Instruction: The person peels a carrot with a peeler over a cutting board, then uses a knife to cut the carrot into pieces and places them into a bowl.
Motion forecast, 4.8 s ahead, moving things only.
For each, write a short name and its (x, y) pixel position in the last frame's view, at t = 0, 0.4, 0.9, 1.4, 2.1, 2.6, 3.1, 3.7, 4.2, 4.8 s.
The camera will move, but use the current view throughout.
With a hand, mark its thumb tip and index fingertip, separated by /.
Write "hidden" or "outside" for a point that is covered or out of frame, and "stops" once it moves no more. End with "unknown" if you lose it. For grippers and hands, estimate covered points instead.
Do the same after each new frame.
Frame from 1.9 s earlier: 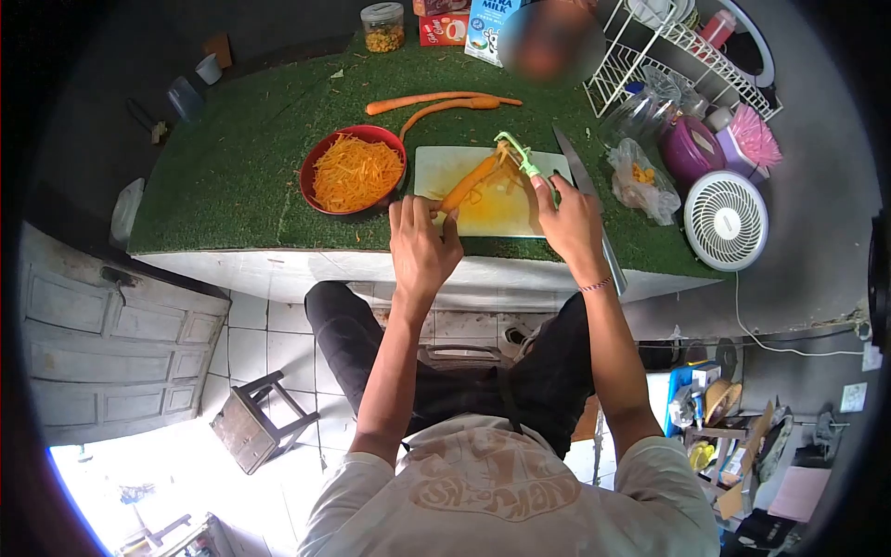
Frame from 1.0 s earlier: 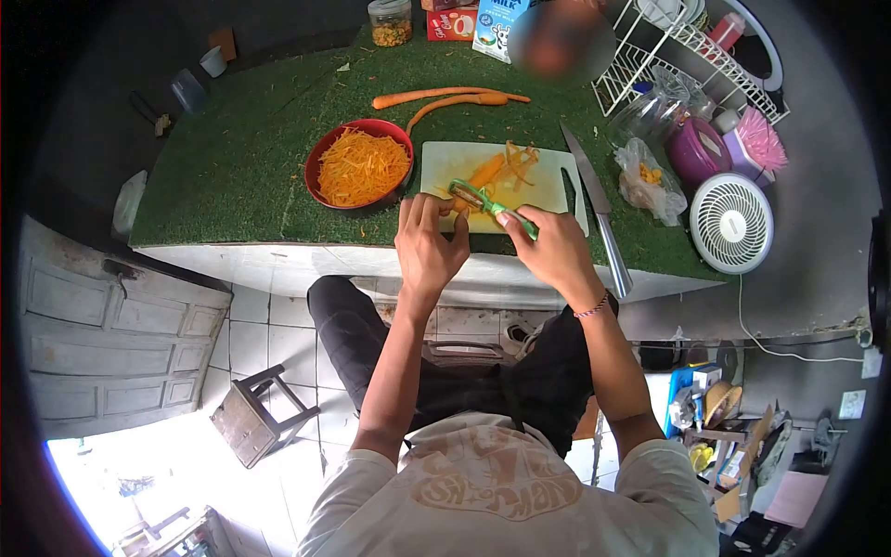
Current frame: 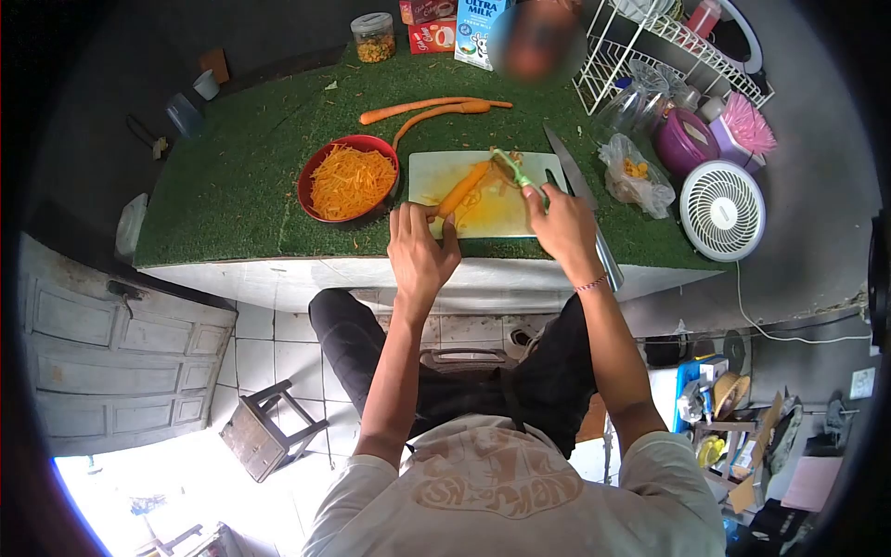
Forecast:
peeled carrot: (461, 191) (458, 190) (461, 173) (453, 171) (455, 169) (435, 166) (428, 229) stops
green vegetable peeler: (519, 177) (514, 174) (478, 136) (511, 153) (510, 144) (477, 185) (490, 222) (463, 209) (476, 196) (478, 205)
left hand: (446, 218)/(433, 214) (442, 213)/(429, 205) (438, 188)/(433, 168) (399, 155)/(392, 141) (400, 150)/(397, 127) (427, 164)/(444, 154) (433, 231)/(422, 225) (427, 229)/(418, 230) stops
right hand: (528, 190)/(541, 203) (523, 188)/(532, 191) (475, 166)/(472, 151) (499, 186)/(494, 184) (492, 181)/(487, 194) (464, 209)/(460, 210) (501, 243)/(501, 235) (487, 232)/(475, 206) (492, 219)/(487, 200) (495, 226)/(488, 204)

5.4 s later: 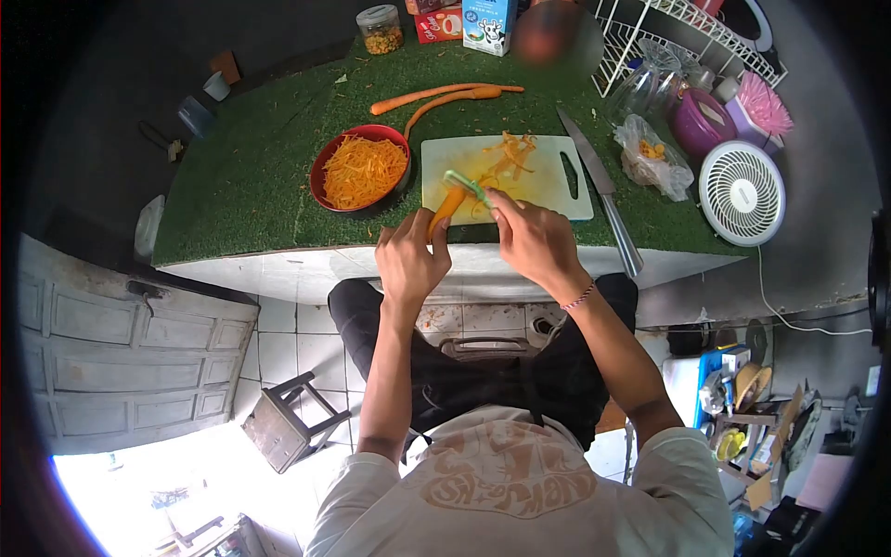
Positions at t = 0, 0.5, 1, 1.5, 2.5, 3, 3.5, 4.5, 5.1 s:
green vegetable peeler: (477, 192) (487, 194) (486, 195) (470, 208) (475, 195) (461, 206) (468, 202) (469, 196) (466, 209)
left hand: (441, 221)/(432, 226) (429, 212)/(422, 226) (429, 216)/(419, 228) (426, 215)/(418, 229) (415, 209)/(409, 226) (415, 204)/(408, 215) (429, 213)/(417, 218) (426, 212)/(417, 215) (421, 210)/(415, 215)
right hand: (501, 216)/(491, 193) (503, 214)/(499, 192) (503, 215)/(497, 193) (488, 229)/(482, 205) (487, 218)/(486, 197) (474, 228)/(471, 205) (480, 226)/(479, 199) (480, 215)/(482, 195) (478, 229)/(477, 206)

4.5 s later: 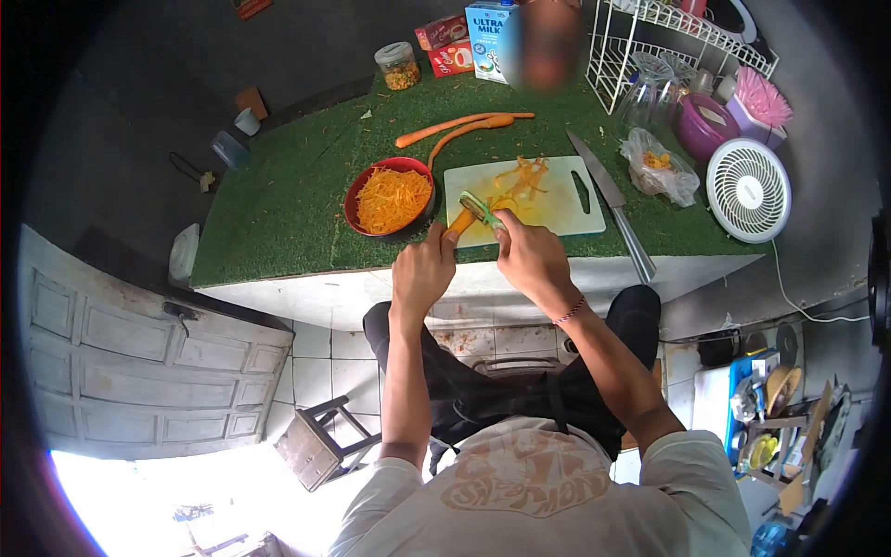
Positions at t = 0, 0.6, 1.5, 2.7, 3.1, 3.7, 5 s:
green vegetable peeler: (489, 217) (486, 229) (481, 228) (494, 215) (477, 234) (493, 223) (503, 220)
right hand: (499, 234)/(500, 216) (498, 248)/(496, 226) (495, 247)/(494, 230) (500, 237)/(500, 221) (492, 252)/(490, 232) (502, 242)/(503, 224) (512, 238)/(513, 219)

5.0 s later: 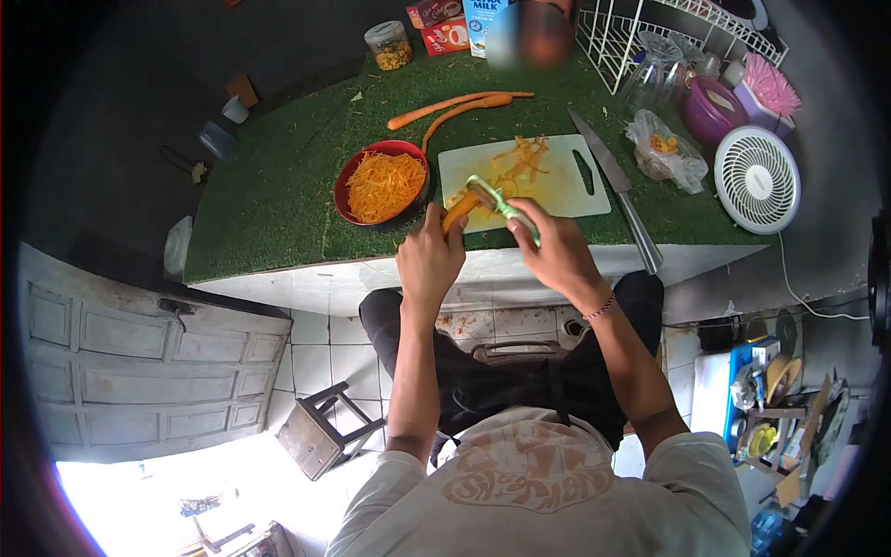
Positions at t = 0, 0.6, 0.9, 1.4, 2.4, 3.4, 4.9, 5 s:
peeled carrot: (451, 219) (455, 221) (460, 221) (469, 221) (479, 198) (496, 184) stops
green vegetable peeler: (503, 206) (510, 197) (517, 196) (506, 203) (531, 190) (540, 186) (546, 195) (547, 196)
left hand: (459, 218)/(444, 221) (461, 224)/(450, 220) (454, 233)/(454, 216) (463, 236)/(470, 219) (468, 213)/(466, 202) (503, 163)/(498, 163) (518, 178)/(517, 166) (521, 179)/(518, 167)
right hand: (512, 225)/(513, 205) (519, 216)/(519, 197) (525, 213)/(527, 198) (520, 219)/(518, 202) (543, 209)/(546, 189) (547, 211)/(553, 185) (552, 216)/(551, 206) (553, 216)/(552, 208)

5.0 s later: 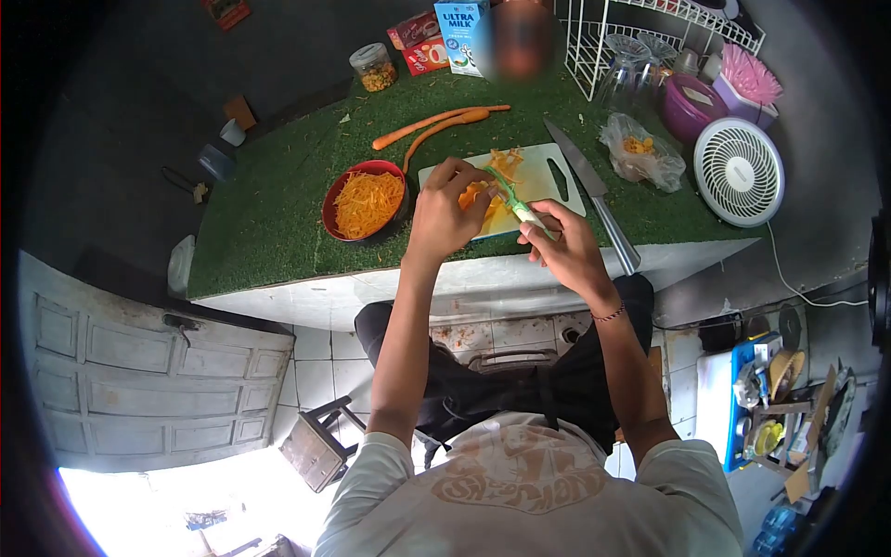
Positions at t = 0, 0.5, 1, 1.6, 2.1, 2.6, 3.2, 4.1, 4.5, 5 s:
peeled carrot: (468, 196) (466, 197) (464, 197) (456, 201) (393, 169) (353, 195) (353, 195) (353, 195) (356, 191) (360, 187)
green vegetable peeler: (517, 205) (523, 205) (651, 203) (640, 207) (644, 218) stops
pile of carrot peels: (504, 173) (504, 173) (504, 173) (504, 173) (504, 173) (486, 191) (450, 214) (462, 211) (450, 204) (450, 204)
left hand: (490, 191)/(487, 179) (480, 183)/(475, 177) (456, 187)/(456, 178) (452, 215)/(443, 203) (383, 178)/(385, 161) (401, 241)/(399, 229) (431, 250)/(423, 222) (444, 225)/(445, 217) (368, 202)/(363, 179) (346, 212)/(342, 193)
right hand: (522, 224)/(524, 216) (530, 226)/(531, 213) (655, 225)/(663, 211) (642, 229)/(649, 209) (657, 220)/(669, 200) (510, 167)/(525, 143) (455, 207)/(444, 197) (466, 193)/(456, 182) (549, 184)/(547, 165) (605, 236)/(611, 209)

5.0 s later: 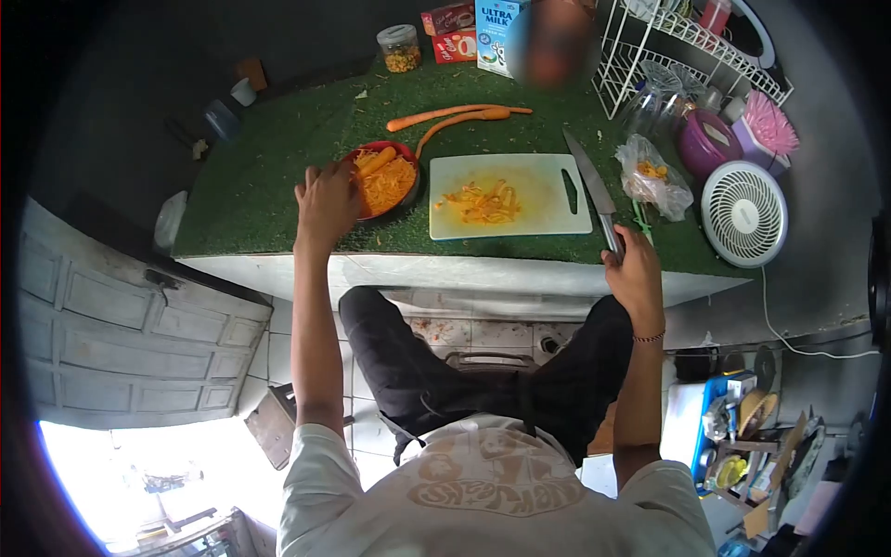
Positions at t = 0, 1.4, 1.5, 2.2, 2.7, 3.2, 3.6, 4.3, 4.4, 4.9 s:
peeled carrot: (370, 166) (544, 183) (541, 190) (540, 191) (541, 193) (541, 192) (539, 192) (534, 160) (527, 158) (513, 179)
steel kitchen knife: (603, 206) (618, 214) (612, 224) (576, 224) (581, 222) (579, 217) stops
left hand: (352, 189)/(351, 169) (546, 192)/(554, 177) (543, 196)/(552, 185) (542, 197)/(541, 192) (540, 196)/(539, 188) (540, 197)/(539, 189) (541, 196)/(538, 191) (538, 167)/(538, 149) (531, 149)/(525, 134) (495, 185)/(501, 175)
right hand: (608, 254)/(618, 229) (624, 245)/(627, 240) (620, 253)/(624, 243) (586, 266)/(593, 261) (595, 253)/(597, 250) (592, 258)/(597, 253) (593, 256)/(597, 253) (576, 253)/(584, 250) stops

